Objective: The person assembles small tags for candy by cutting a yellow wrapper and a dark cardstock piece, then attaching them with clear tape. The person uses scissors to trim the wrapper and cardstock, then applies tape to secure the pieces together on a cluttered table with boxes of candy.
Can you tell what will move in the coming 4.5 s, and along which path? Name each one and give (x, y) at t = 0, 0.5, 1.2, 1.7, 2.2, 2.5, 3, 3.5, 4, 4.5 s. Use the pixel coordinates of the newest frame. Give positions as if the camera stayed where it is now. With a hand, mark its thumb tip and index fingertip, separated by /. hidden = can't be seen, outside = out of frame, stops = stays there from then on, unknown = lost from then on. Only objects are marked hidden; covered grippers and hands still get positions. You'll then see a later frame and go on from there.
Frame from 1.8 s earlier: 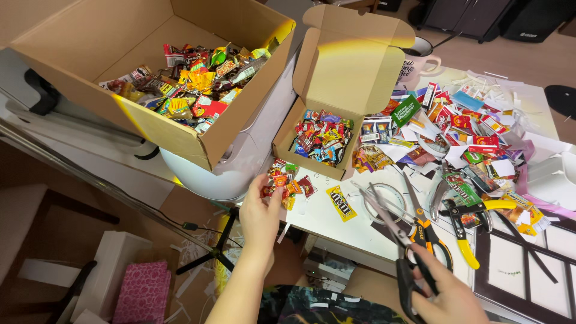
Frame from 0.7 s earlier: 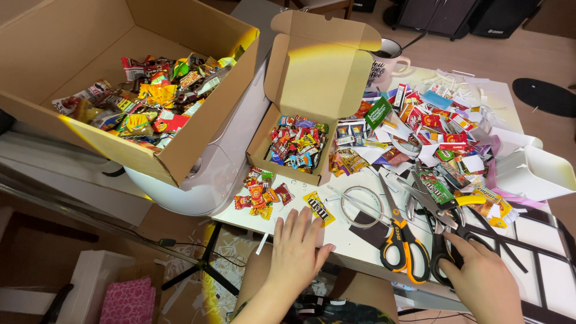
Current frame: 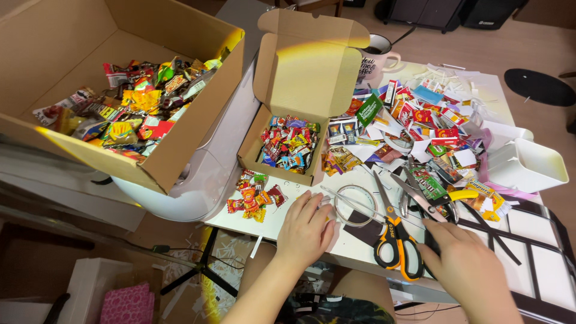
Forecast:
yellow Tomi wrapper: hidden hidden hidden (371, 140) (366, 175) (336, 227) (332, 233) (327, 238) (323, 242) (318, 246)
slim silver tweezers: (352, 202) (352, 202) (352, 202) (352, 202) (352, 202) (352, 202) (352, 202) (352, 202) (352, 202) (366, 187)
left hand: (331, 220)/(329, 207) (329, 222)/(328, 209) (328, 223)/(328, 215) (328, 223)/(330, 216) (325, 224)/(328, 217) (334, 234)/(328, 215) (327, 240)/(321, 216) (325, 242)/(322, 231) (321, 246)/(319, 238) (317, 248)/(315, 241)
right hand: (422, 249)/(427, 220) (387, 215)/(379, 202) (372, 165)/(369, 148) (381, 152)/(376, 147) (378, 177)/(380, 178) (347, 240)/(348, 228) (339, 253)/(344, 234) (335, 250)/(341, 229) (347, 235)/(347, 223) (379, 205)/(378, 198)

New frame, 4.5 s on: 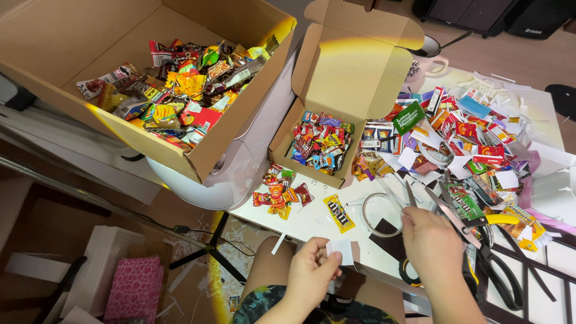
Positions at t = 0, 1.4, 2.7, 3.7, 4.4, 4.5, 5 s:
yellow Tomi wrapper: (339, 252) (369, 293) (360, 298) (333, 242) (348, 245) stops
roll of tape: (383, 214) (370, 254) (388, 247) (406, 244) (398, 247) stops
slim silver tweezers: (396, 198) (405, 207) (405, 207) hidden hidden hidden hidden
left hand: (339, 254)/(336, 246) (363, 288)/(356, 281) (359, 296)/(353, 291) (333, 242)/(331, 241) (344, 263)/(340, 236) (344, 263)/(340, 234) (348, 264)/(345, 236)
right hand: (407, 219)/(406, 211) (375, 273)/(351, 242) (379, 266)/(376, 256) (378, 269)/(386, 257) (368, 269)/(370, 263) stops

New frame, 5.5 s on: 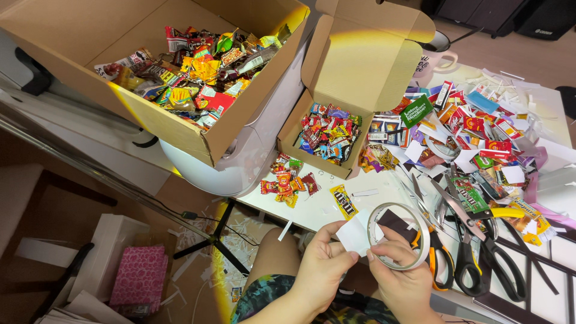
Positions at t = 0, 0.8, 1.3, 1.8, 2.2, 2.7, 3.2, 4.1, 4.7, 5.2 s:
yellow Tomi wrapper: (358, 234) (354, 230) (354, 233) (354, 231) (355, 236) (354, 244) (349, 246) (353, 237) (344, 241) (361, 238)
roll of tape: (398, 236) (398, 239) (403, 231) (403, 231) (405, 231) (398, 232) (394, 236) (400, 244) (422, 238) (415, 247)
left hand: (356, 254)/(348, 225) (352, 245)/(343, 226) (355, 249)/(344, 224) (360, 246)/(350, 221) (360, 250)/(354, 223) (357, 249)/(357, 235) (361, 251)/(362, 248) (364, 250)/(369, 237) (359, 252)/(358, 241) (341, 236)/(340, 230)
right hand: (370, 254)/(372, 251) (366, 252)/(371, 247) (372, 248)/(376, 241) (371, 246)/(376, 240) (373, 248)/(379, 241) (371, 255)/(375, 245) (368, 255)/(371, 244) (374, 256)/(376, 252) (375, 248)/(374, 238) (379, 250)/(386, 242)

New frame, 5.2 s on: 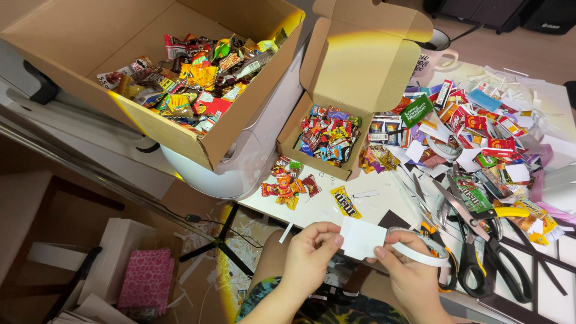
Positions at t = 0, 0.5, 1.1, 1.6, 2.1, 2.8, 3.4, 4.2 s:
yellow Tomi wrapper: (362, 239) (353, 258) (337, 224) (346, 223) (355, 230) (355, 236) stops
roll of tape: (417, 248) (410, 240) (401, 240) (394, 236) (407, 232) (397, 231) (396, 233) (406, 231)
left hand: (341, 238)/(340, 231) (350, 244)/(354, 223) (326, 236)/(335, 235) (357, 246)/(360, 236) (358, 251)/(358, 251) (353, 253)/(348, 214) (355, 252)/(345, 218) (360, 248)/(352, 229)
right hand: (379, 251)/(387, 243) (366, 258)/(374, 245) (400, 246)/(383, 240) (377, 257)/(374, 247) (377, 248)/(378, 242) (371, 256)/(378, 249) (371, 254)/(378, 250) (375, 251)/(381, 243)

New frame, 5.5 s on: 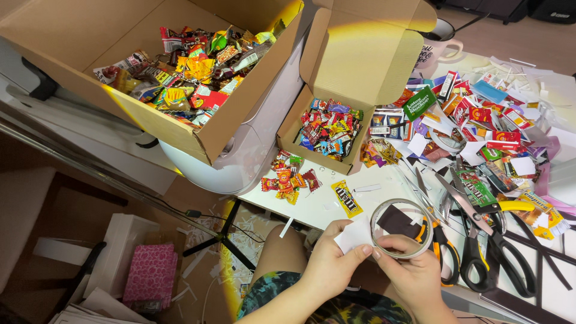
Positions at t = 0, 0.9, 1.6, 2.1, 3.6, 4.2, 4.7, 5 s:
yellow Tomi wrapper: (355, 236) (339, 226) (348, 259) (354, 240) (293, 242) (319, 224) (333, 217) (335, 216)
roll of tape: (401, 229) (431, 230) (387, 205) (397, 212) stops
orange and black scissors: (433, 224) (433, 224) (433, 224) (433, 224) (367, 210) (371, 254) (373, 269) (372, 269)
left hand: (367, 247)/(362, 229) (352, 235)/(355, 224) (339, 252)/(350, 251) (330, 227)/(345, 222) (294, 252)/(291, 230) (321, 236)/(319, 212) (333, 228)/(333, 204) (336, 226)/(336, 203)
right hand: (376, 252)/(380, 244) (403, 240)/(399, 243) (381, 218)/(376, 217) (366, 243)/(371, 223) (381, 227)/(375, 201) (372, 290)/(367, 231) (372, 306)/(369, 254) (371, 301)/(366, 254)

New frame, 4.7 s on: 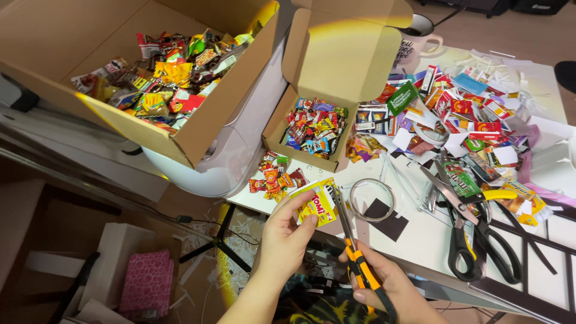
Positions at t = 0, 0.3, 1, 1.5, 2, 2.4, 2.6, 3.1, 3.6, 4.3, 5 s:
yellow Tomi wrapper: (314, 205) (316, 205) (323, 207) (324, 209) (325, 210) (325, 218) (325, 232) (329, 231) (328, 230) (309, 236) (298, 232)
orange and black scissors: (355, 256) (354, 257) (356, 256) (357, 257) (359, 258) (367, 266) (372, 275) (370, 270) (368, 269) (374, 257) (354, 268)
left hand: (314, 216)/(314, 193) (317, 214)/(317, 192) (323, 217)/(323, 195) (325, 217)/(325, 196) (326, 218)/(327, 197) (325, 223)/(334, 204) (321, 233)/(323, 226) (326, 232)/(328, 228) (325, 229)/(332, 222) (306, 239)/(316, 225) (294, 233)/(301, 219)
right hand: (354, 293)/(352, 242) (355, 288)/(350, 243) (357, 286)/(350, 243) (358, 286)/(350, 244) (358, 284)/(349, 246) (394, 317)/(348, 252) (414, 316)/(353, 268) (413, 301)/(352, 267) (416, 303)/(350, 268) (395, 299)/(358, 250) (374, 291)/(339, 270)

